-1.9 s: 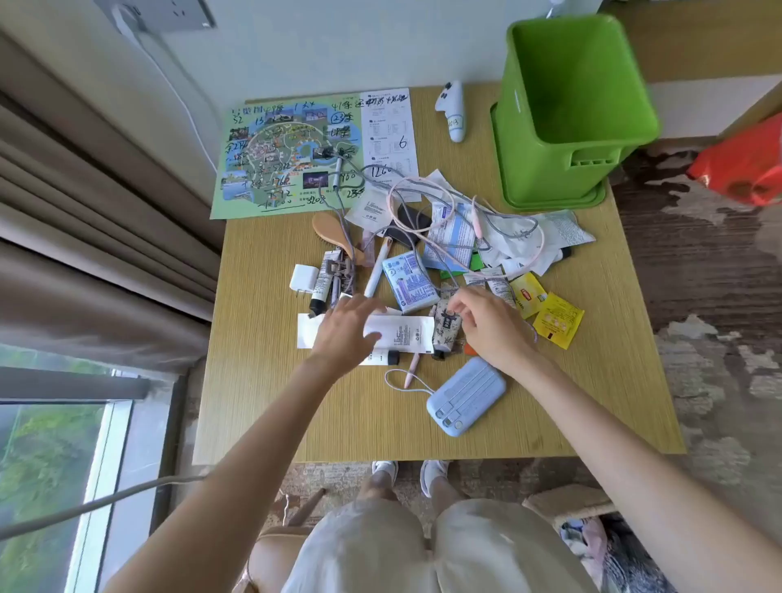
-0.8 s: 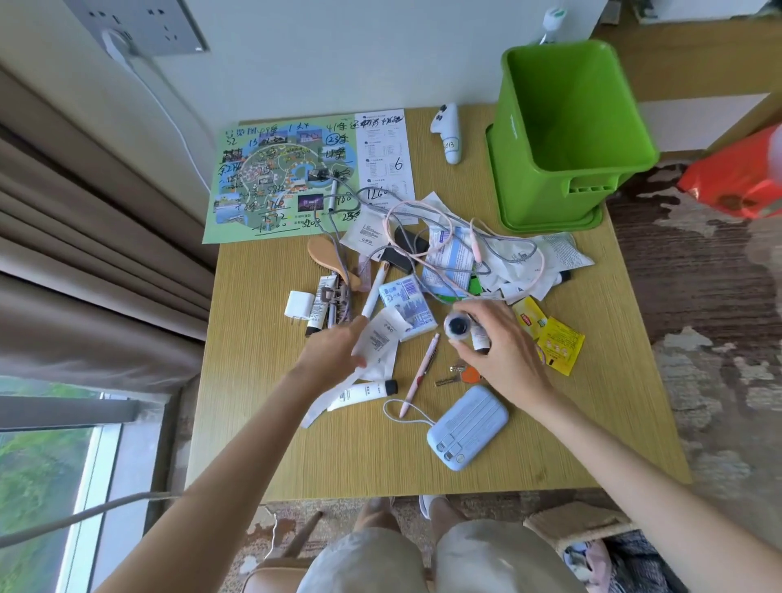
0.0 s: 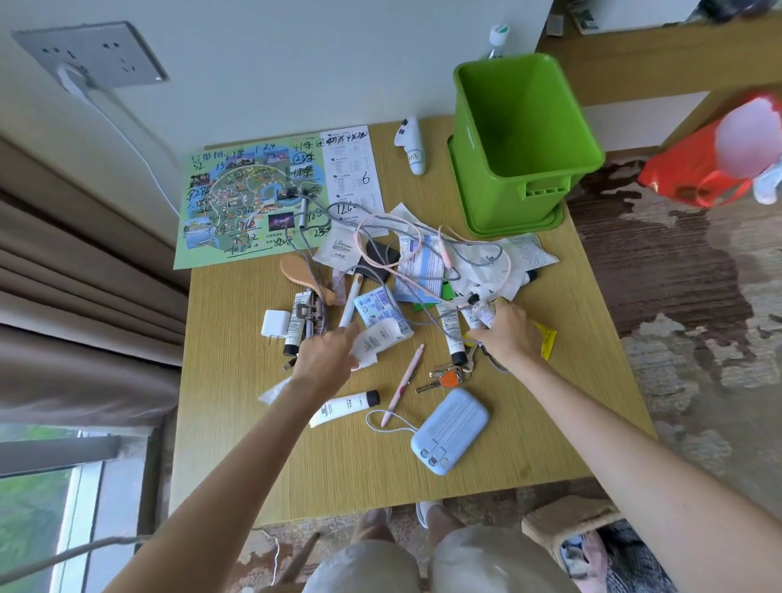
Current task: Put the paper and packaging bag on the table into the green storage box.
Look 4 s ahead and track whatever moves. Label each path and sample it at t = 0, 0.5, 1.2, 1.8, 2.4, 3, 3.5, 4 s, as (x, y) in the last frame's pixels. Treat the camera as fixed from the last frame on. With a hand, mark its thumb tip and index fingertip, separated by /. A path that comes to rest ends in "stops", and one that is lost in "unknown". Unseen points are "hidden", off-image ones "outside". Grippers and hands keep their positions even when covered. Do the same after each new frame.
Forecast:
long white packet: (336, 361) (373, 321) (424, 338) (485, 139) (522, 119) (517, 136) stops
small flat white packet: (377, 340) (399, 303) (444, 330) (498, 133) (479, 152) (467, 163) stops
patterned cream tube: (484, 313) (483, 309) (537, 309) (581, 100) (577, 83) (504, 127) (512, 146) (520, 164)
white tube with black cap: (470, 318) (486, 319) (514, 320) (555, 111) (560, 80) hidden hidden (500, 165)
left hand: (356, 355)/(352, 334) (390, 299)/(362, 289) (438, 313)/(434, 311) (480, 113)/(464, 108) (507, 116)/(487, 94) (467, 112)/(458, 91) (461, 107)/(451, 94) (472, 234)/(473, 229)
right hand: (469, 329)/(492, 321) (484, 327)/(494, 321) (511, 316)/(519, 320) (555, 117)/(554, 115) (565, 97)/(575, 98) (505, 147)/(515, 126) (509, 153)/(509, 131) (546, 229)/(534, 223)

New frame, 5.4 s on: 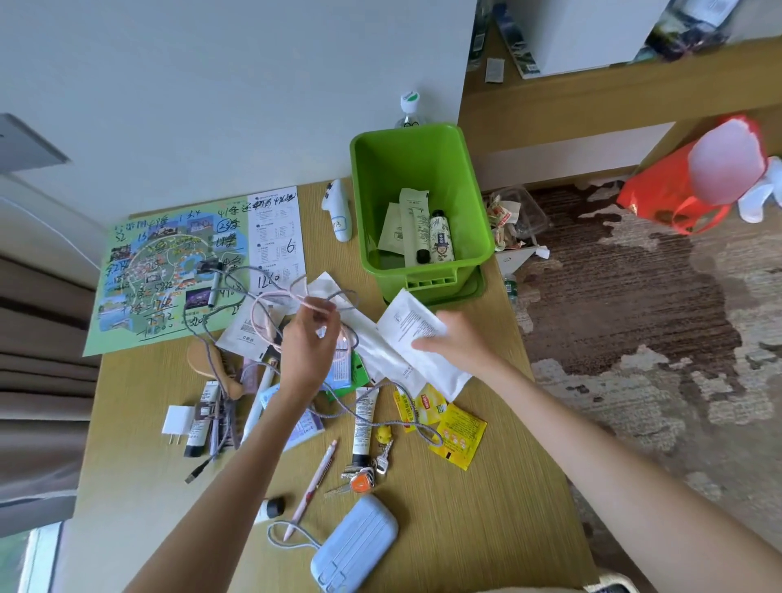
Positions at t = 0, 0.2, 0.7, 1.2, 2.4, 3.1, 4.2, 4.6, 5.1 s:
wide white pouch: (424, 344) (398, 349) (387, 354) (434, 354) (486, 365) (434, 293) (430, 240) (422, 225) (422, 225)
long white packet: (385, 355) (385, 355) (338, 315) (373, 314) (427, 323) (350, 229) (418, 205) (409, 215) (409, 215)
long white packet: (336, 301) (336, 301) (336, 301) (336, 301) (377, 316) (294, 336) (399, 214) (388, 235) (388, 235)
gray data cable: (299, 312) (296, 315) (303, 324) (278, 296) stops
left hand: (334, 313)/(332, 310) (317, 326)/(318, 328) (297, 344)/(307, 355) (356, 355)/(363, 371) (375, 337)/(363, 330) (294, 309)/(300, 306) (395, 227)/(396, 209) (316, 218)/(323, 207) (232, 339)/(229, 324)
right hand: (412, 346)/(432, 338) (383, 350)/(396, 344) (368, 355)/(386, 321) (410, 352)/(418, 326) (461, 361)/(482, 356) (408, 286)/(414, 273) (423, 231)/(439, 219) (389, 217)/(382, 202) (344, 333)/(343, 339)

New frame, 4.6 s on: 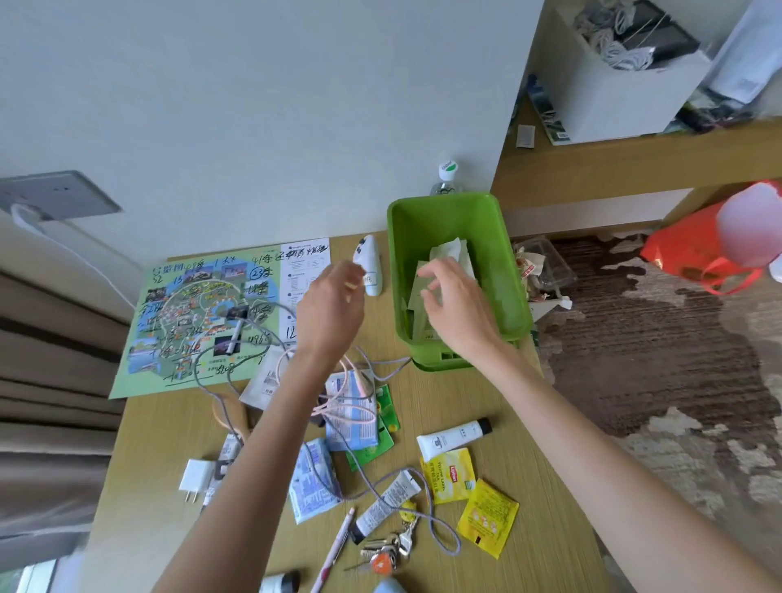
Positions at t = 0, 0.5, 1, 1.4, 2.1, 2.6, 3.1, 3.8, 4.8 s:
white printed sachet: (268, 379) (268, 379) (281, 387) (265, 361) (264, 421) (259, 574) (272, 588) (270, 569) (338, 413)
blue and white flat package: (351, 410) (351, 410) (350, 408) (359, 403) (388, 429) (369, 483) (383, 565) (391, 573) (499, 484)
white tube with black cap: (276, 584) (276, 584) (276, 584) (276, 584) (276, 584) (276, 584) outside (240, 591) (331, 453)
printed white tube with black cap: (385, 505) (385, 505) (385, 505) (385, 505) (385, 505) (385, 505) (385, 505) (379, 500) (465, 425)
left hand: (356, 285)/(363, 274) (259, 394)/(256, 377) (285, 381)/(248, 363) (260, 363)/(252, 375) (255, 426)/(256, 418) outside/(269, 545) outside/(266, 552) (260, 588)/(262, 562) (347, 422)/(346, 414)
right hand: (428, 287)/(422, 272) (372, 397)/(371, 403) (342, 414)/(382, 394) (355, 410)/(365, 405) (390, 426)/(402, 394) (372, 502)/(382, 488) (380, 502)/(388, 542) (370, 514)/(362, 500) (473, 437)/(452, 414)

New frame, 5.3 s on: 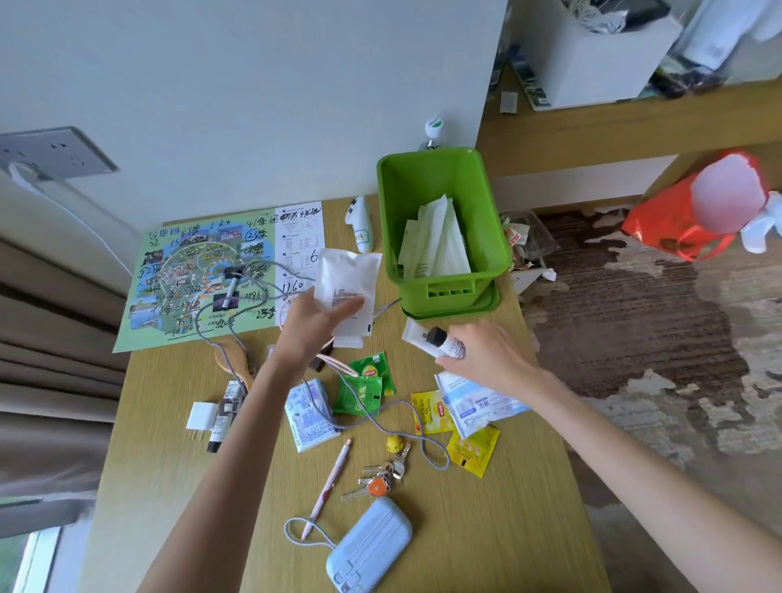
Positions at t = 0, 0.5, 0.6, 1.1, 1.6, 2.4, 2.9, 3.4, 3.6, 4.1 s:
white printed sachet: (347, 293) (357, 222) (353, 214) (361, 206) (419, 198) (449, 255) stops
blue and white flat package: (481, 399) (454, 239) (441, 236) (435, 243) (424, 233) stops
printed white tube with black cap: (447, 344) (452, 192) (437, 196) hidden hidden hidden hidden hidden hidden hidden
white tube with black cap: (424, 337) (448, 171) (434, 176) (406, 264) stops
yellow tea bag with red logo: (433, 411) (433, 411) (433, 411) (433, 411) (433, 411) (433, 411) (433, 411) (442, 409) (432, 389) (374, 393)
yellow tea bag: (473, 446) (473, 446) (473, 446) (473, 446) (473, 446) (473, 446) (473, 446) (464, 443) (471, 424) (426, 372)
left hand: (361, 302)/(356, 298) (373, 226)/(367, 237) (368, 218)/(366, 220) (376, 210)/(373, 212) (432, 197)/(412, 195) (435, 233)/(434, 223) (440, 374)/(437, 357) (447, 415)/(430, 385) (435, 390)/(420, 381) (374, 393)/(361, 365)
right hand: (441, 358)/(462, 357) (436, 200)/(449, 206) (423, 205)/(434, 206) (411, 201)/(441, 187) (481, 201)/(485, 178) (487, 236)/(495, 202) (490, 378)/(492, 363) (455, 451)/(481, 428) (472, 424)/(488, 406) (427, 372)/(440, 350)

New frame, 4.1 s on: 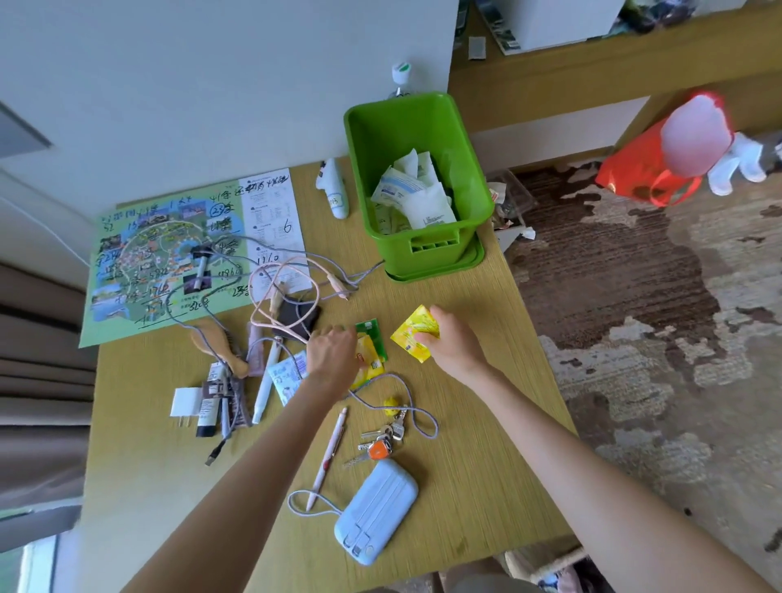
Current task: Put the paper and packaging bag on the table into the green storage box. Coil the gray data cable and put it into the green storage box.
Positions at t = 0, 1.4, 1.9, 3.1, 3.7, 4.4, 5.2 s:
yellow tea bag with red logo: (365, 359) (302, 272) (397, 159) (412, 219) hidden hidden hidden
yellow tea bag: (417, 333) (364, 289) (424, 152) (419, 218) stops
green tea bag: (354, 355) (327, 270) hidden hidden (426, 211) stops
green tea bag with red logo: (370, 336) (356, 308) hidden (421, 210) (447, 217) stops
gray data cable: (287, 269) (287, 269) (287, 269) (287, 269) (331, 274) (267, 158) (159, 78)
left hand: (366, 359)/(349, 333) (300, 265)/(296, 265) (384, 138)/(391, 158) (348, 203)/(343, 201) (357, 280)/(356, 279) (247, 169)/(253, 187) (221, 107)/(250, 160)
right hand: (418, 331)/(429, 308) (365, 287)/(362, 263) (411, 161)/(422, 141) (415, 219)/(411, 202) (390, 290)/(387, 282) (299, 177)/(316, 206) outside/(209, 5)

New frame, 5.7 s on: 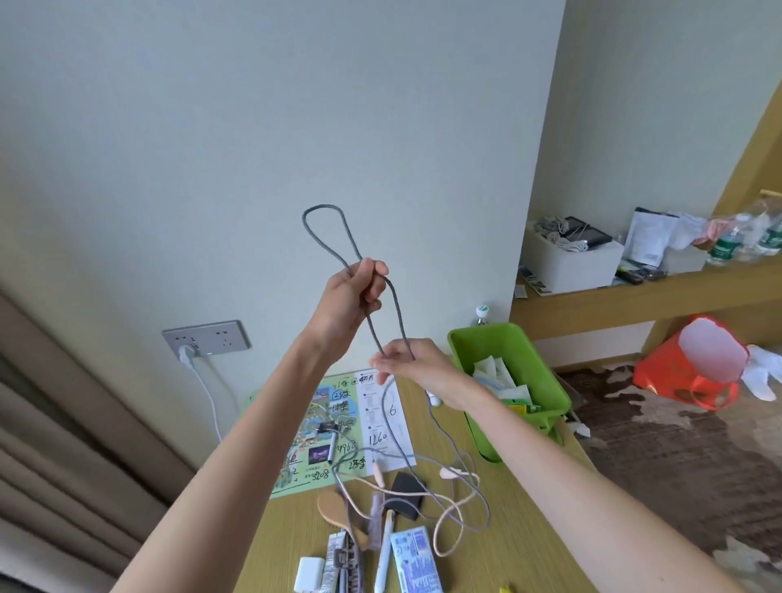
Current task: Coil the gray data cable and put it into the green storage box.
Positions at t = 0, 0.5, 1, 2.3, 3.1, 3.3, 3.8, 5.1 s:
gray data cable: (385, 306) (331, 301) (343, 252) (321, 282) (371, 305) (387, 314) (399, 350) (390, 258)
pink cable: (415, 495) (421, 480) (364, 471) (350, 385) (338, 325) (326, 310) (306, 290) (316, 470)
left hand: (371, 262)/(386, 276) (231, 272)/(247, 275) (335, 265)/(359, 277) (315, 194)/(338, 207) (323, 277)/(334, 302) (288, 232)/(309, 250) (258, 189)/(284, 199) (382, 321)/(390, 330)
right hand: (377, 365)/(375, 366) (398, 310)/(393, 319) (360, 198)/(356, 210) (300, 292)/(299, 296) (372, 261)/(363, 273) (389, 279)/(380, 289) (393, 316)/(390, 331) (413, 171)/(401, 172)

